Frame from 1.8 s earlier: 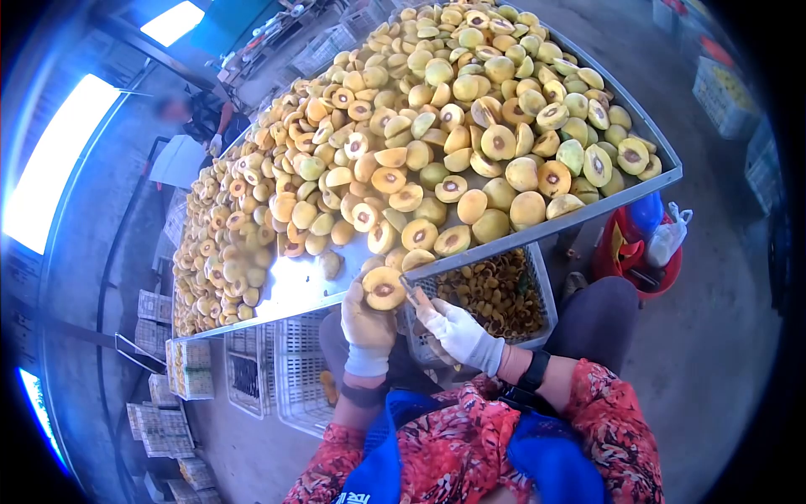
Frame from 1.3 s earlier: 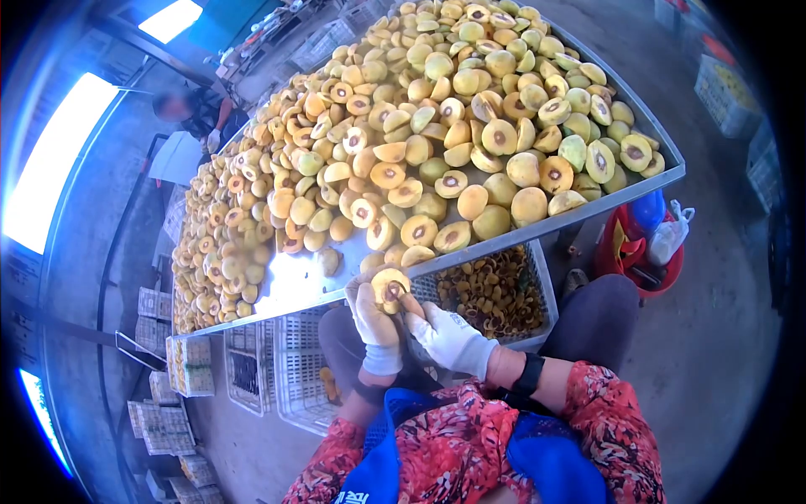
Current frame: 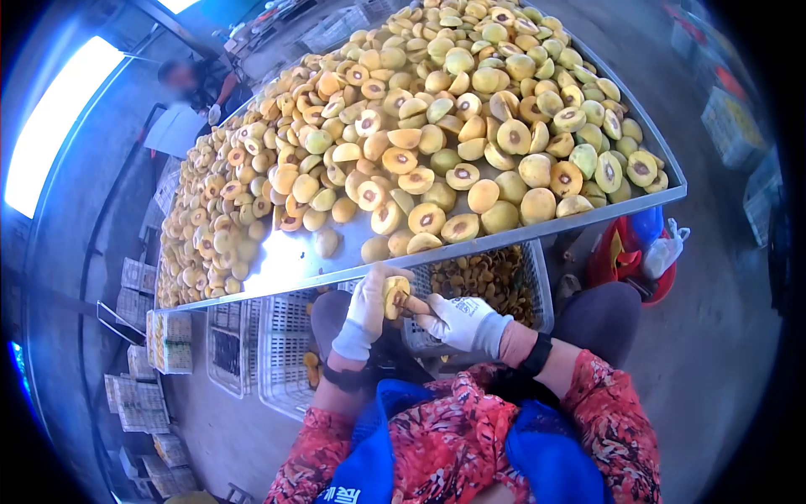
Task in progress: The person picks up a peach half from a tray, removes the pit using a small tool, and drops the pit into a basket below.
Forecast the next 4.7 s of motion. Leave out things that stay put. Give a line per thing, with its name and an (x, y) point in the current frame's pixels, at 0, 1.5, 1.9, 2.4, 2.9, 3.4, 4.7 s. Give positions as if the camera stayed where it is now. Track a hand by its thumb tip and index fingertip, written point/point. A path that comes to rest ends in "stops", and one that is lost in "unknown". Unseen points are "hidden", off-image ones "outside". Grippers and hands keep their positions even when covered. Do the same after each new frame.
small wooden-handled pitting tool: (416, 305) (421, 287) (398, 278) (400, 285) (402, 304) (451, 287) (459, 288)
yellow peach half: (327, 242) hidden (346, 247) (380, 266) (393, 268) (420, 289) hidden
left hand: (376, 263)/(407, 271) (334, 239)/(320, 223) (325, 239)/(349, 219) (358, 255)/(378, 240) (367, 244)/(397, 241) (413, 281)/(413, 261) (330, 264)/(307, 245)
right hand: (420, 317)/(432, 305) (421, 286)/(421, 316) (401, 292)/(416, 292) (403, 300)/(419, 297) (421, 311)/(412, 325) (455, 301)/(471, 298) (472, 297)/(479, 291)

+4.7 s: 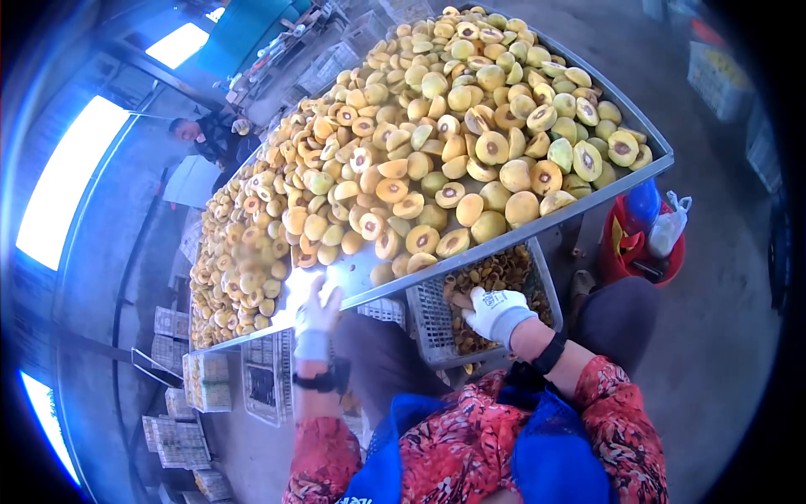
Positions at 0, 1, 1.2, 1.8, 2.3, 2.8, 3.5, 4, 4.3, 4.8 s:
small wooden-handled pitting tool: (458, 299) (453, 299) (422, 309) (425, 322) (447, 301) (449, 292) (420, 278) (422, 284) (418, 288) (410, 314)
yellow peach half: (382, 275) (361, 294) (385, 301) (408, 316) (322, 323) hidden hidden hidden hidden hidden
yellow peach half: (387, 243) (387, 243) (387, 243) (387, 243) (387, 243) (390, 244) (388, 268) (407, 272) (407, 276) (402, 277)
left hand: (340, 291)/(319, 277) (335, 292)/(362, 270) (355, 295)/(379, 273) (389, 292)/(405, 290) (310, 302)/(312, 297) (379, 242)/(369, 242) (365, 251)/(392, 243) (380, 264)/(397, 251) (386, 270)/(389, 253) (367, 270)/(394, 253)
right hand: (471, 306)/(480, 299) (448, 307)/(455, 325) (429, 323)/(442, 314) (430, 331)/(437, 331) (446, 301)/(441, 337) (453, 288)/(446, 316) (424, 291)/(438, 294) (424, 297)/(439, 299) (424, 287)/(424, 312) (414, 320)/(415, 318)

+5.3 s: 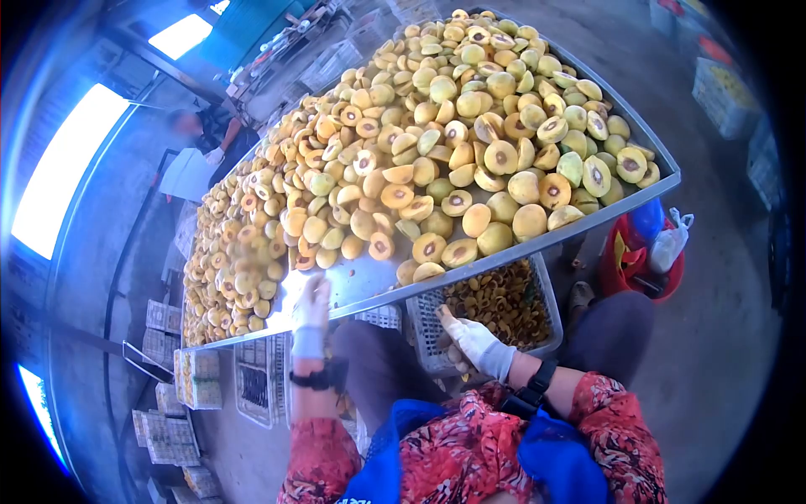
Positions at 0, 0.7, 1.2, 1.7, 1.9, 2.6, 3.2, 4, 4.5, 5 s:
small wooden-handled pitting tool: (445, 312) (436, 289) (425, 300) (430, 316) (428, 317) (432, 333) (416, 339) (465, 314) (466, 300) (435, 308)
yellow peach half: (382, 246) (402, 262) (409, 291) (421, 308) (416, 311) (413, 323) (393, 330) (310, 332) hidden hidden
yellow peach half: (408, 271) (408, 271) (408, 271) (408, 271) (408, 271) (408, 271) (408, 271) (408, 271) (408, 263) (375, 268)
left hand: (326, 278)/(320, 276) (408, 265)/(394, 242) (381, 280)/(399, 255) (403, 285)/(420, 282) (399, 289)/(414, 279) (394, 295)/(423, 297) (365, 301)/(407, 297) (286, 317)/(298, 307) (416, 270)/(411, 253) (356, 257)/(384, 253)
right hand: (445, 307)/(440, 341) (437, 304)/(449, 304) (429, 314)/(439, 309) (437, 329)/(454, 318) (432, 332)/(449, 324) (433, 341)/(436, 344) (424, 344)/(420, 364) (460, 310)/(448, 336) (464, 301)/(455, 319) (437, 322)/(445, 323)

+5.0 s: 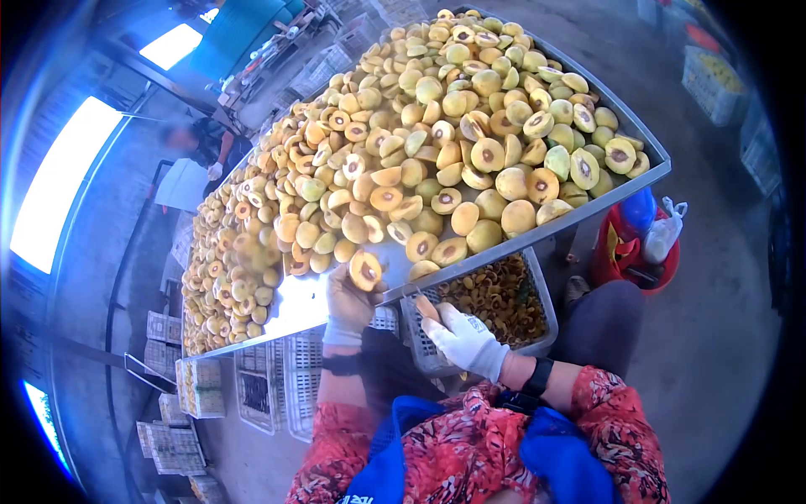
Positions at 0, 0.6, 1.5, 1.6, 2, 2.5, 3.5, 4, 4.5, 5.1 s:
small wooden-handled pitting tool: (426, 307) (411, 310) (407, 340) (422, 329) (445, 298) (429, 289) (406, 303) (439, 327) (449, 285) (426, 292)
yellow peach half: (365, 270) (393, 297) (365, 301) (328, 311) hidden hidden hidden hidden hidden hidden
yellow peach half: (423, 270) (423, 270) (423, 270) (423, 270) (422, 268) (396, 265) (405, 282) hidden hidden hidden
yellow peach half: (421, 246) (421, 246) (421, 246) (421, 246) (421, 246) (421, 246) (421, 246) (421, 246) (412, 245) (409, 277)
left hand: (346, 260)/(374, 255) (356, 281)/(390, 269) (330, 289)/(365, 279) (303, 299)/(322, 290) (409, 270)/(396, 261) (369, 252)/(398, 246) (373, 266)/(408, 256) (316, 293)/(309, 288) (414, 239)/(406, 234) (383, 263)/(399, 259)
right hand: (428, 321)/(437, 322) (417, 323)/(431, 318) (418, 341)/(422, 369) (426, 332)/(427, 363) (445, 303)/(435, 318) (431, 300)/(442, 301) (422, 304)/(424, 344) (442, 335)/(457, 329) (452, 297)/(465, 295) (428, 305)/(440, 303)

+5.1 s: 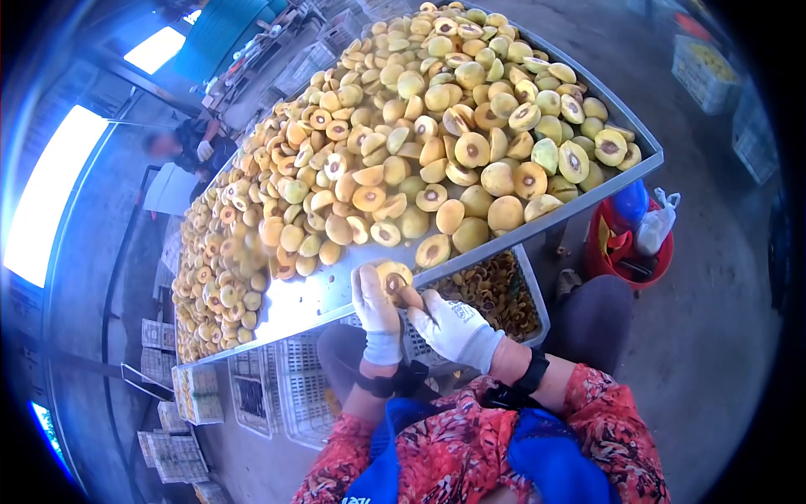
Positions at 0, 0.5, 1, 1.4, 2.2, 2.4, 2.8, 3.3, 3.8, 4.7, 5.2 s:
small wooden-handled pitting tool: (411, 296) (406, 311) (406, 319) (394, 323) (441, 292) (456, 274) (425, 287) (425, 297) (399, 322) (429, 286) (403, 294)
yellow peach half: (393, 281) (388, 292) (389, 300) (385, 312) hidden hidden hidden hidden hidden hidden hidden
yellow peach half: (433, 251) (433, 251) (433, 251) (433, 251) (434, 250) (431, 244) (412, 267) (410, 278) (392, 298) hidden hidden
yellow peach half: (385, 233) (385, 233) (385, 233) (385, 233) (385, 233) (385, 233) (385, 233) (385, 233) (385, 233) (388, 236) (383, 281)
left hand: (365, 267)/(382, 262) (373, 278)/(383, 271) (357, 278)/(391, 275) (357, 286)/(389, 283) (421, 249)/(402, 253) (434, 239)/(408, 239) (391, 255)/(408, 246) (386, 260)/(402, 256) (361, 279)/(392, 268) (389, 233)/(374, 230) (369, 270)/(376, 259)
right hand: (413, 309)/(426, 306) (405, 315)/(404, 335) (408, 325)/(401, 332) (401, 321)/(406, 354) (440, 303)/(439, 307) (454, 284)/(453, 289) (429, 300)/(442, 302) (426, 308)/(434, 305) (405, 320)/(410, 353) (430, 296)/(429, 310) (408, 305)/(421, 303)

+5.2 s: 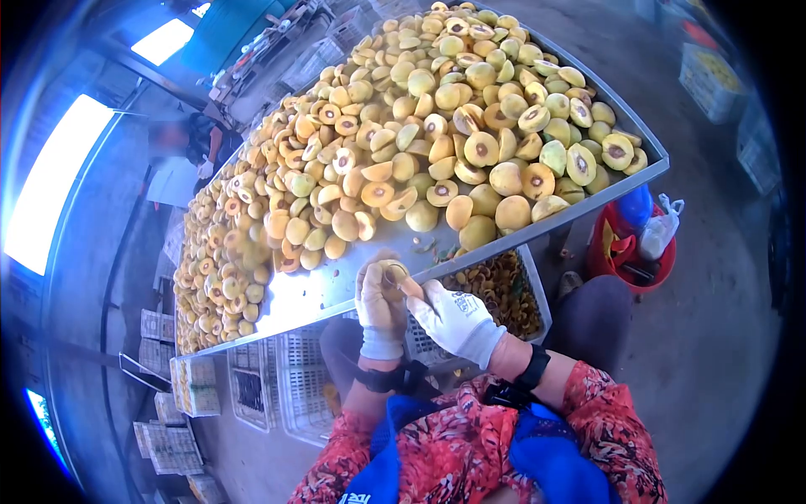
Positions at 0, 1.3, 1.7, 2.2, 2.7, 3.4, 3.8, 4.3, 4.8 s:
small wooden-handled pitting tool: (411, 289) (423, 324) (425, 296) (404, 295) (411, 298) (419, 309) (409, 312) (403, 327) (413, 338)
yellow peach half: (345, 226) (345, 226) (344, 214) (366, 266) (392, 288) (404, 302) (391, 299) (388, 317) (403, 318)
left hand: (377, 265)/(384, 253) (294, 296)/(291, 296) (356, 212)/(329, 208) (340, 253)/(363, 240) (360, 274)/(387, 260) (383, 275)/(395, 276) (370, 291)/(373, 272) (352, 287)/(398, 287) (386, 309)/(400, 295)
right hand: (415, 300)/(427, 298) (424, 320)/(419, 356) (426, 299)/(420, 314) (408, 306)/(416, 300) (414, 311)/(428, 308) (425, 320)/(441, 315) (410, 314)/(409, 333) (409, 328)/(418, 359) (414, 334)/(425, 366)

